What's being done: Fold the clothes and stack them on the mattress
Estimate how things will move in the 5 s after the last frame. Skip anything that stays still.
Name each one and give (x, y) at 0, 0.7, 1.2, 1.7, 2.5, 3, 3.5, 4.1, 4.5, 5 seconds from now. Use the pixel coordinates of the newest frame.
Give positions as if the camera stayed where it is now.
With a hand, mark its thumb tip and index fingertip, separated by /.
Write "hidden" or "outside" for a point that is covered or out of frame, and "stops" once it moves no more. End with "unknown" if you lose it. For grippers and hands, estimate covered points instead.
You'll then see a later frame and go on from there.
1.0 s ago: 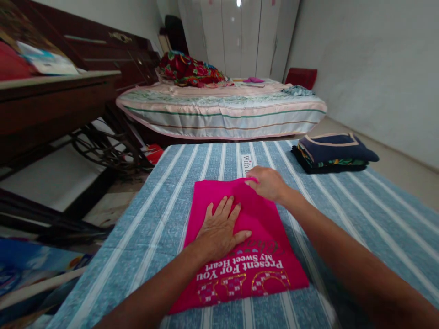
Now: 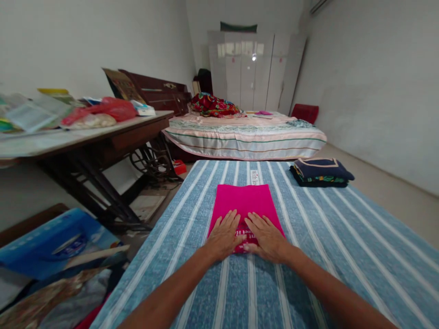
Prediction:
bright pink printed T-shirt: (246, 216) (244, 214) (242, 208) (242, 196) (242, 196) (244, 198) (243, 198) (243, 192) (246, 237) (246, 243)
left hand: (245, 236)/(240, 217) (259, 214)/(261, 211) (262, 199)/(265, 206) (221, 185)/(226, 191) (222, 192)/(224, 190) (216, 194)/(214, 195) (224, 188)/(220, 184) (223, 181)/(223, 176) (209, 240)/(214, 232) (196, 267)/(189, 257)
right hand: (244, 249)/(245, 221) (253, 246)/(244, 232) (250, 220)/(246, 224) (245, 185)/(246, 188) (255, 184)/(256, 183) (257, 185)/(259, 184) (255, 188)/(259, 188) (259, 179)/(264, 179) (273, 270)/(272, 279) (280, 297)/(269, 284)

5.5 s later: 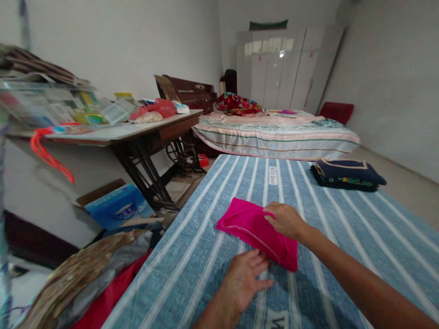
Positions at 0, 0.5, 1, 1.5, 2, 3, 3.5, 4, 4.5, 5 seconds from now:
bright pink printed T-shirt: (257, 230) (257, 241) (259, 241) (262, 232) (240, 290) (249, 256) (255, 256) stops
left hand: (255, 251)/(262, 250) (276, 251)/(278, 254) (283, 250)/(288, 251) (276, 260)/(278, 256) (177, 275)/(178, 273) (221, 234)/(219, 233) (216, 230)/(213, 230) (207, 238)/(208, 236) (207, 235)/(208, 230) (208, 236)/(209, 224)
right hand: (267, 215)/(265, 218) (227, 224)/(224, 227) (227, 222)/(225, 224) (241, 196)/(240, 195) (309, 232)/(318, 223) (280, 224)/(283, 223) (217, 247)/(217, 248) (213, 235)/(212, 232) (219, 234)/(215, 230) (218, 235)/(212, 227)

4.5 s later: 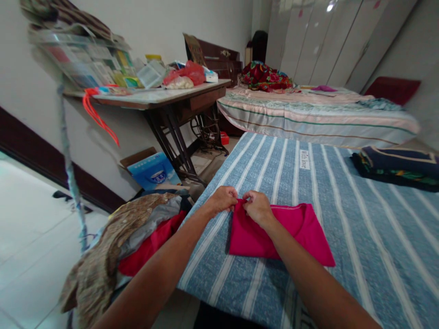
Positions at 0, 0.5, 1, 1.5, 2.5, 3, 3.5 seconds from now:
left hand: (236, 204)/(237, 200) (236, 205)/(237, 194) (238, 203)/(236, 191) (241, 226)/(237, 223) (239, 222)/(236, 226) (240, 224)/(234, 223) (240, 224)/(235, 221)
right hand: (247, 205)/(242, 200) (246, 206)/(239, 197) (243, 203)/(237, 203) (243, 202)/(238, 201) (244, 203)/(242, 200) (240, 217)/(245, 221) (241, 216)/(248, 216)

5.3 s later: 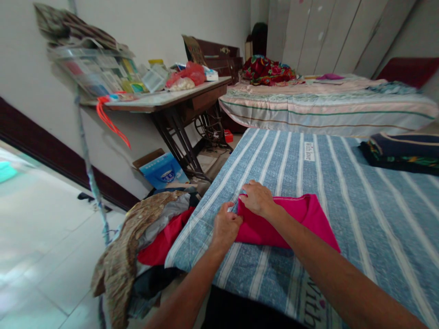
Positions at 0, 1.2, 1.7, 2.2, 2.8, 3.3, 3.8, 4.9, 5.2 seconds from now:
bright pink printed T-shirt: (289, 218) (276, 221) (279, 217) (282, 216) (278, 214) (280, 215) (281, 214) (270, 213) (268, 210)
left hand: (241, 217)/(236, 205) (239, 213)/(234, 206) (262, 213)/(252, 197) (268, 217)/(259, 199) (273, 238)/(273, 209) (274, 240)/(273, 209) (277, 235)/(272, 209) (282, 216)/(283, 203) (284, 206)/(287, 199)
right hand: (241, 196)/(243, 195) (256, 186)/(254, 186) (303, 222)/(296, 218) (316, 246)/(313, 233) (328, 243)/(311, 228) (339, 240)/(322, 229) (296, 240)/(297, 218) (291, 221)/(292, 205) (290, 222)/(292, 205)

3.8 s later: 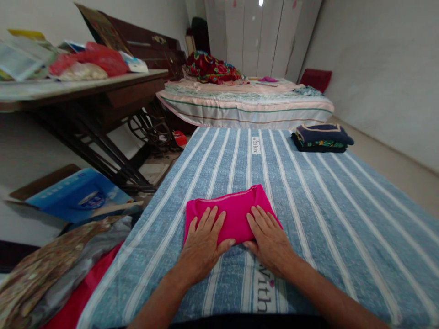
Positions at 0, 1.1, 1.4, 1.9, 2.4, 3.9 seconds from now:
bright pink printed T-shirt: (233, 218) (223, 219) (220, 217) (219, 215) (218, 215) (228, 225)
left hand: (231, 241)/(225, 214) (234, 219)/(235, 204) (234, 208)/(238, 200) (248, 187)/(250, 188) (254, 184)/(252, 188) (179, 225)/(180, 229)
right hand: (248, 239)/(247, 217) (244, 222)/(243, 205) (242, 223)/(242, 205) (240, 224)/(243, 200) (240, 223)/(244, 201) (244, 226)/(246, 209)

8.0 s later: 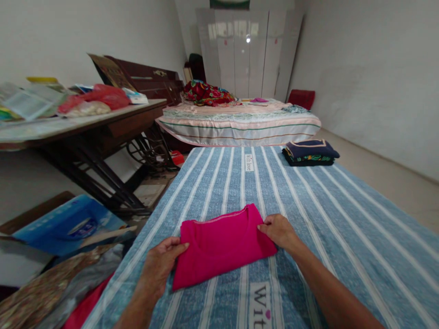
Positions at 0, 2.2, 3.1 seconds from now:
bright pink printed T-shirt: (223, 245) (218, 237) (220, 231)
right hand: (260, 226)/(264, 232) (257, 215)/(253, 215) (254, 218)/(253, 216)

